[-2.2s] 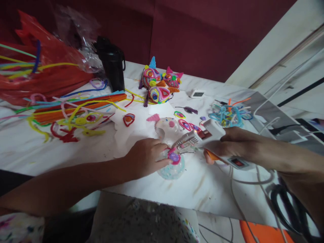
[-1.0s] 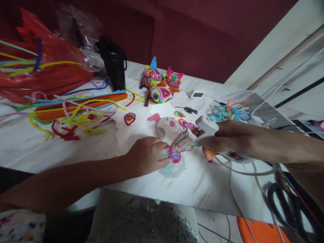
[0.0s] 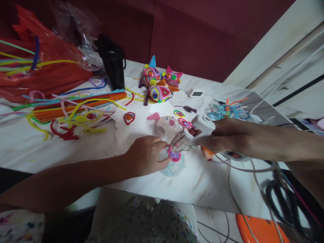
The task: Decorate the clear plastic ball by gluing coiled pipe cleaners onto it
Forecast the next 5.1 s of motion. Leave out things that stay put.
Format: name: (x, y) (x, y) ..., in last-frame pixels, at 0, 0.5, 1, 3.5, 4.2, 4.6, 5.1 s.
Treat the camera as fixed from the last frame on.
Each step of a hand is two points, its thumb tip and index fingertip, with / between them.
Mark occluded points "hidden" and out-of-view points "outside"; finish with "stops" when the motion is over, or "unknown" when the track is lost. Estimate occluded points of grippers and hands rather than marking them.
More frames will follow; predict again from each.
white hot glue gun: (197, 132) (195, 134) (195, 133) (245, 184) (199, 172) (197, 181) (197, 181)
left hand: (164, 155)/(163, 152) (157, 149)/(160, 153) (157, 149)/(161, 152) (158, 151)/(161, 153) (160, 152)/(160, 158) (161, 154)/(159, 162) (163, 156)/(161, 163)
right hand: (195, 146)/(210, 154) (197, 151)/(214, 157) (189, 147)/(209, 157) (232, 194)/(227, 172) (212, 189)/(200, 171) (182, 152)/(173, 151) (176, 149)/(169, 155)

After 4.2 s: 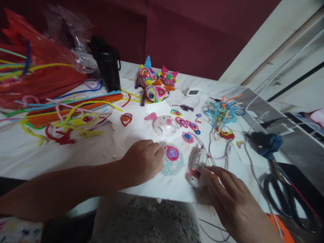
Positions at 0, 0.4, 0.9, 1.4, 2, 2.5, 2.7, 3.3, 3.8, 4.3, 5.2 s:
white hot glue gun: (197, 170) (196, 179) (196, 179) (196, 179) (196, 179) (196, 179) (196, 179) hidden hidden hidden hidden
left hand: (158, 152)/(158, 158) (159, 154)/(158, 161) (161, 156)/(160, 163) (162, 160)/(162, 161) (161, 156)/(161, 162) (162, 154)/(158, 164) (162, 155)/(160, 162) (165, 152)/(158, 162) (167, 149)/(167, 154) (170, 153)/(171, 152) (167, 151)/(172, 153)
right hand: (211, 186)/(199, 169) (180, 151)/(171, 150) (174, 148)/(167, 154) (174, 147)/(168, 155) (174, 155)/(168, 149) (165, 159)/(169, 151) (172, 160)/(171, 157) (177, 159)/(175, 158) (179, 158)/(176, 157) (179, 156)/(175, 154) (179, 156)/(176, 152)

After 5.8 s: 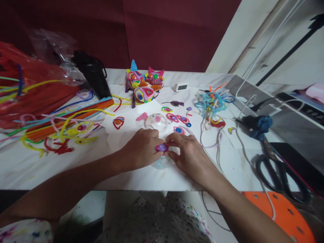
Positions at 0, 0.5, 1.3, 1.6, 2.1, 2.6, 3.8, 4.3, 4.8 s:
right hand: (171, 152)/(164, 146) (170, 150)/(165, 147) (171, 149)/(165, 149) (170, 147)/(166, 150) (170, 150)/(165, 146) (168, 153)/(164, 145) (168, 147)/(163, 144) stops

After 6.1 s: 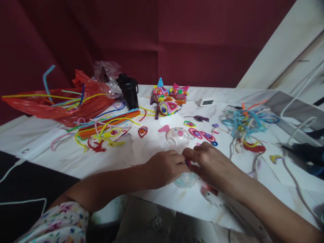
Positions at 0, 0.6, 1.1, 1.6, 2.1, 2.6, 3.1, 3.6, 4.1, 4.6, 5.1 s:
cream pipe cleaner: hidden hidden hidden hidden hidden hidden (278, 102) (317, 73) outside (290, 142) (296, 144)
bent light blue pipe cleaner: hidden hidden hidden hidden hidden hidden (260, 116) (285, 97) (277, 60) (236, 151) (236, 151)
left hand: (186, 169)/(184, 174) (183, 161)/(182, 170) (182, 160)/(182, 171) (182, 161)/(180, 170) (181, 161)/(181, 169) (179, 160)/(181, 171) (178, 160)/(180, 172) (177, 160)/(179, 171) (179, 159)/(181, 171) (178, 159)/(180, 170) (179, 160)/(179, 169)
right hand: (189, 163)/(187, 165) (187, 159)/(182, 160) (186, 158)/(182, 157) (188, 165)/(182, 155) (235, 161)/(232, 163) (245, 124)/(250, 121) (271, 95)/(276, 93) outside outside (273, 144)/(279, 147) (296, 144)/(290, 155)

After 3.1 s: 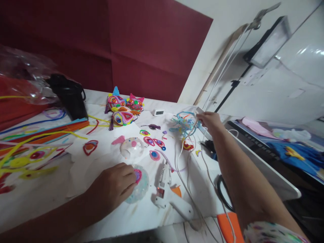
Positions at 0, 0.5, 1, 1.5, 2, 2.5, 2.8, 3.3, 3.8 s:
cream pipe cleaner: (195, 117) (205, 103) (211, 85) (194, 148) (195, 149) (192, 164) (199, 185) stops
bent light blue pipe cleaner: (190, 126) (196, 115) (188, 93) (176, 156) stops
right hand: (193, 112)/(196, 111) (214, 89)/(215, 90) (211, 97)/(217, 99) (194, 147)/(198, 148) (202, 146)/(202, 153) (196, 162)/(198, 162) (194, 178)/(190, 176) (178, 205)/(172, 192) (184, 206)/(173, 186)

